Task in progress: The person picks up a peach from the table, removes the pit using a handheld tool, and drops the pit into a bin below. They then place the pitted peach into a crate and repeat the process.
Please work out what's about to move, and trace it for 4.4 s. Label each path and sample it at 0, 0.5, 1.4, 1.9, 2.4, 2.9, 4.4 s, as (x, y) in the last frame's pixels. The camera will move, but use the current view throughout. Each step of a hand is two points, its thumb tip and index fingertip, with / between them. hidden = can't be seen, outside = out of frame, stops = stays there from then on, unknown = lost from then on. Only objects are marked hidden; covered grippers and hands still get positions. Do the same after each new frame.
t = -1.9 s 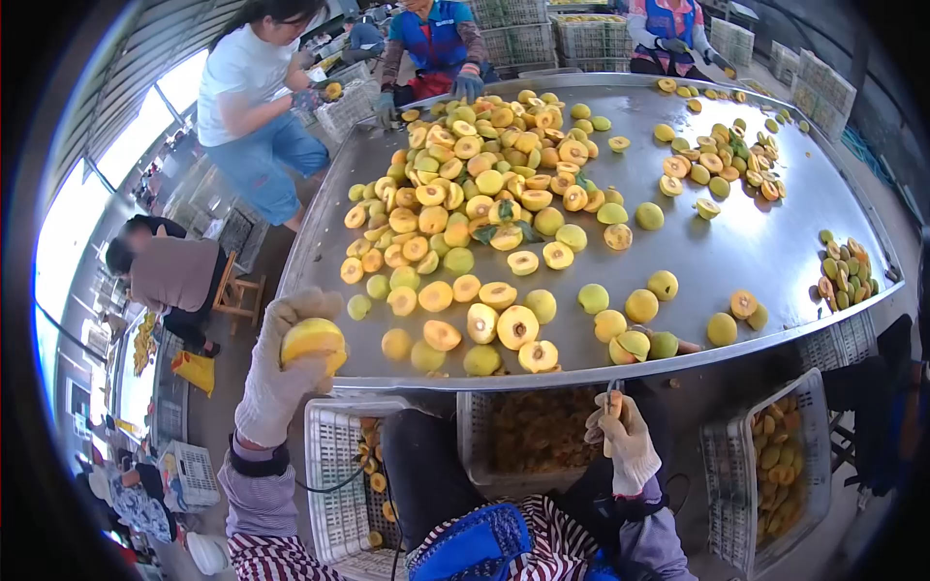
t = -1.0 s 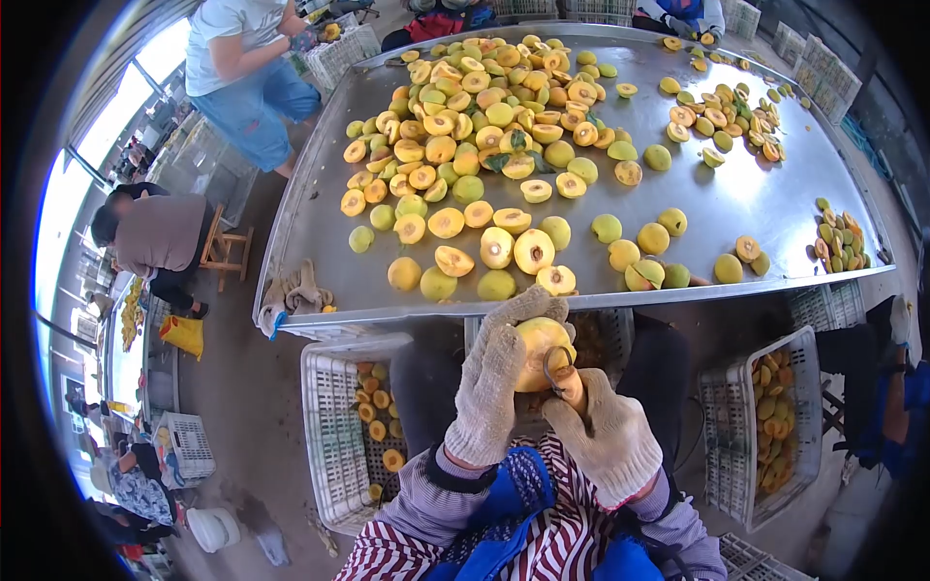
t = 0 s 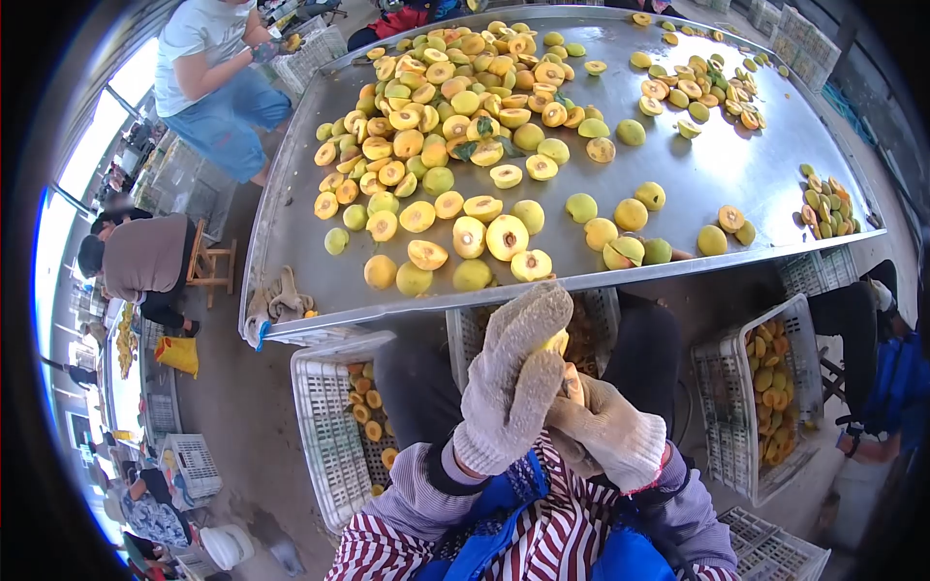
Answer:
wooden-handled pitting tool: (573, 383) (579, 397) hidden hidden hidden (483, 388) (547, 348)
yellow peach half: (549, 349) (554, 361) hidden hidden (494, 359) (471, 345) (480, 305)
left hand: (548, 359)/(557, 308) (583, 345)/(583, 310) (585, 334)/(573, 299) (542, 331)/(527, 327) (512, 358)/(502, 324) (478, 330)/(509, 304) (410, 278)/(487, 252)
right hand: (540, 400)/(545, 414) (547, 417)/(554, 444) (563, 400)/(540, 425) (526, 394)/(524, 432) (513, 414)/(512, 439) (490, 397)/(495, 436) (524, 377)/(533, 386)

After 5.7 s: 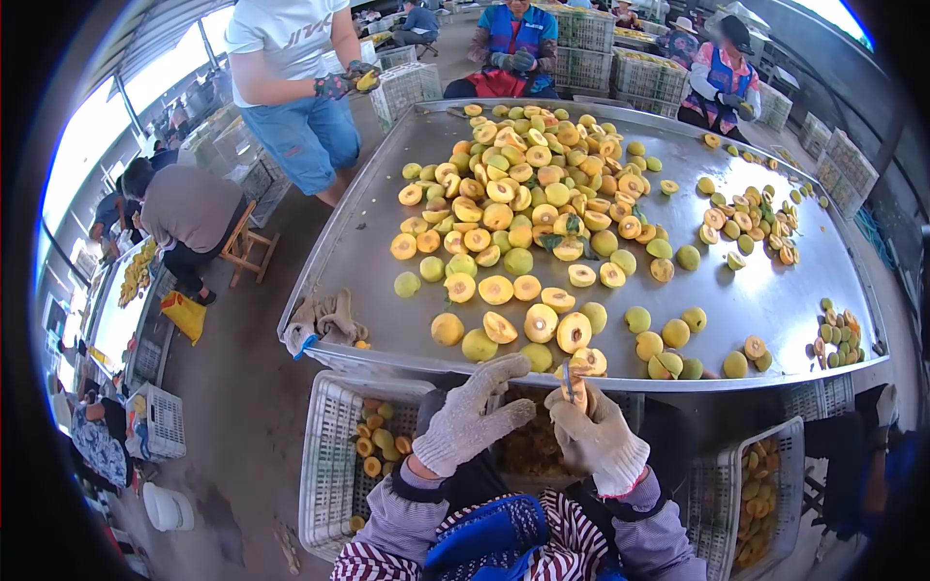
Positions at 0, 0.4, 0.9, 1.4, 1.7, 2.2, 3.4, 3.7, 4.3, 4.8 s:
wooden-handled pitting tool: (573, 386) (557, 393) (547, 398) (509, 302) (461, 264) (438, 270) (425, 301) hidden hidden hidden
left hand: (529, 413)/(522, 366) (559, 399)/(544, 340) (525, 378)/(518, 351) (510, 378)/(492, 337) (447, 369)/(428, 352) stops
right hand: (553, 409)/(552, 408) (548, 414)/(562, 393) (545, 422)/(552, 395) (505, 332)/(505, 327) (461, 284)/(457, 279) (437, 289)/(432, 276) (421, 302)/(419, 286) (430, 336)/(428, 318) (467, 365)/(470, 353) (465, 365)/(470, 355)

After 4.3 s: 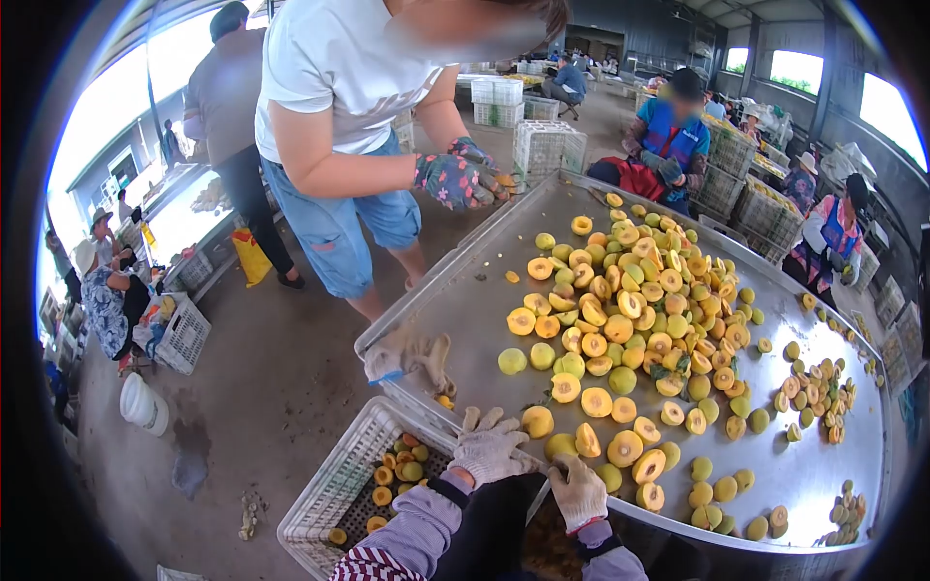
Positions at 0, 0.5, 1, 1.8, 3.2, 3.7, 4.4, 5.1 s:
wooden-handled pitting tool: hidden hidden hidden (551, 406) (695, 494) (691, 494) stops
right hand: (554, 470)/(560, 460) (552, 469)/(559, 461) (551, 470)/(559, 462) (531, 414)/(548, 388) (683, 506)/(692, 501) (681, 509)/(690, 501) (679, 507)/(684, 505) (674, 507)/(680, 506)

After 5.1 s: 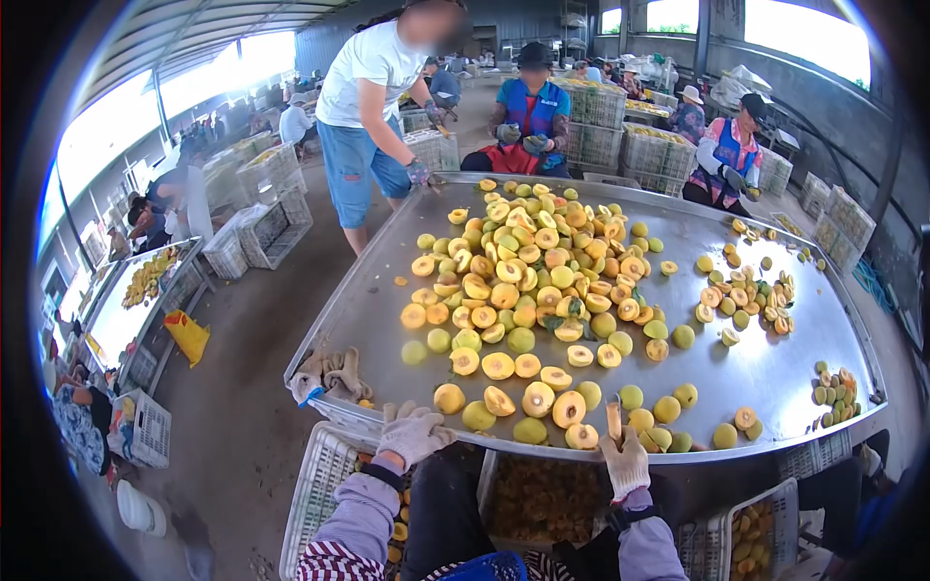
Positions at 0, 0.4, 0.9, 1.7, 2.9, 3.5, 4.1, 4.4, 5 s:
wooden-handled pitting tool: (613, 420) (614, 421) (615, 409) (608, 404) (607, 402) (614, 408) (593, 434) (550, 428) (541, 377)
yellow peach half: (568, 330) (568, 330) (568, 330) (568, 330) (579, 337) (482, 344) (453, 416) (491, 384) (527, 357)
left hand: (451, 437)/(439, 426) (451, 436)/(439, 425) (451, 434)/(438, 423) (578, 335)/(572, 310) (580, 340)/(579, 318) (479, 351)/(477, 323) (441, 414)/(449, 390) (446, 361)/(490, 352) (499, 332)/(519, 327)
right hand: (604, 438)/(614, 437) (606, 438)/(614, 437) (608, 423)/(609, 430) (603, 419)/(614, 422) (606, 418)/(615, 421) (607, 422)/(618, 417) (577, 448)/(579, 437) (541, 448)/(546, 436) (543, 392)/(538, 408)

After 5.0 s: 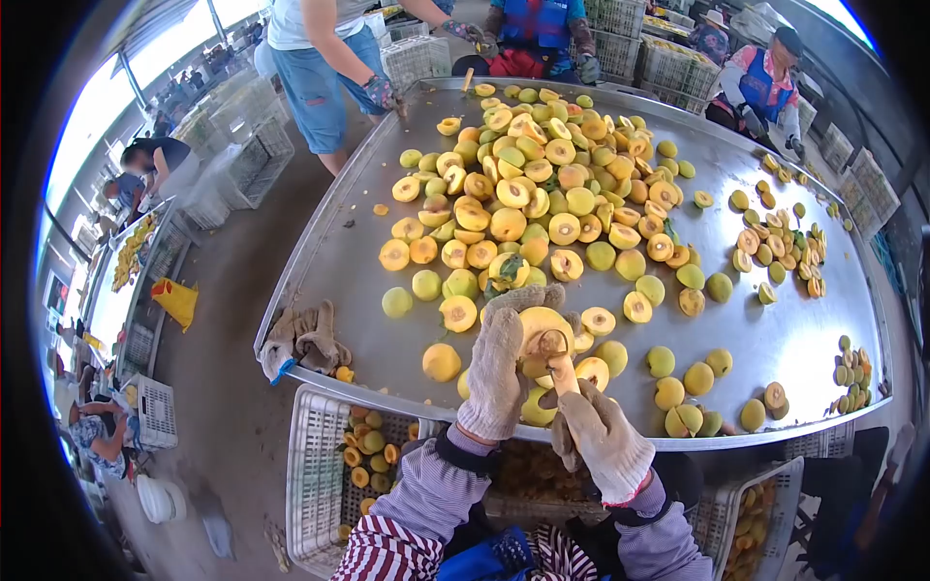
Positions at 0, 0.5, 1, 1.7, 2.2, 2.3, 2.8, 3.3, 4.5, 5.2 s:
wooden-handled pitting tool: (562, 372) (546, 312) (487, 280) (426, 299) (443, 292) (442, 292) (451, 295) (456, 298) (428, 317) (465, 290)
yellow peach half: (542, 338) (533, 286) (468, 258) (442, 265) (432, 268) (435, 269) (440, 273) (446, 278) (430, 274) (424, 273)
left hand: (501, 312)/(531, 293) (497, 266)/(523, 254) (426, 245)/(455, 232) (396, 262)/(433, 237) (386, 261)/(420, 239) (390, 260)/(425, 239) (396, 259)/(431, 240) (401, 262)/(438, 246) (384, 265)/(425, 246) (431, 266)/(413, 241)
right hand: (564, 398)/(555, 412) (553, 329)/(543, 357) (497, 297)/(486, 321) (423, 320)/(439, 279) (443, 310)/(446, 330) (445, 308)/(446, 326) (452, 311)/(452, 332) (458, 321)/(457, 328) (423, 339)/(444, 280) (456, 311)/(466, 299)

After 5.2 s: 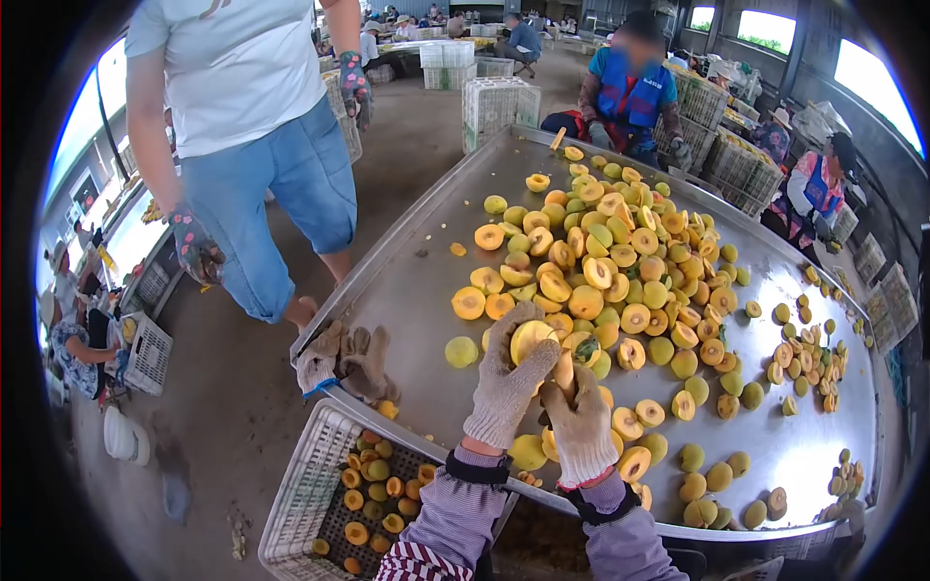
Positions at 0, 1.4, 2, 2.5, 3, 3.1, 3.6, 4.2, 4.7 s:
wooden-handled pitting tool: (564, 369) (583, 427) (589, 451) (586, 457) (590, 463) (586, 466) (584, 484) (642, 453) (633, 476)
yellow peach half: (535, 346) (581, 390) (601, 415) (599, 425) (606, 429) (604, 433) (594, 422) (586, 406) (560, 445)
left hand: (548, 342)/(528, 309) (569, 383)/(574, 358) (596, 395)/(605, 379) (597, 395)/(612, 392) (601, 410)/(622, 398) (601, 417)/(620, 401) (588, 414)/(614, 391) (553, 363)/(595, 363) (514, 396)/(574, 400)
right hand: (552, 388)/(560, 377) (573, 437)/(564, 464) (596, 455)/(589, 487) (595, 461)/(576, 495) (603, 463)/(589, 500) (602, 466)/(586, 503) (596, 493)/(581, 523) (627, 468)/(609, 477) (616, 488)/(614, 488)

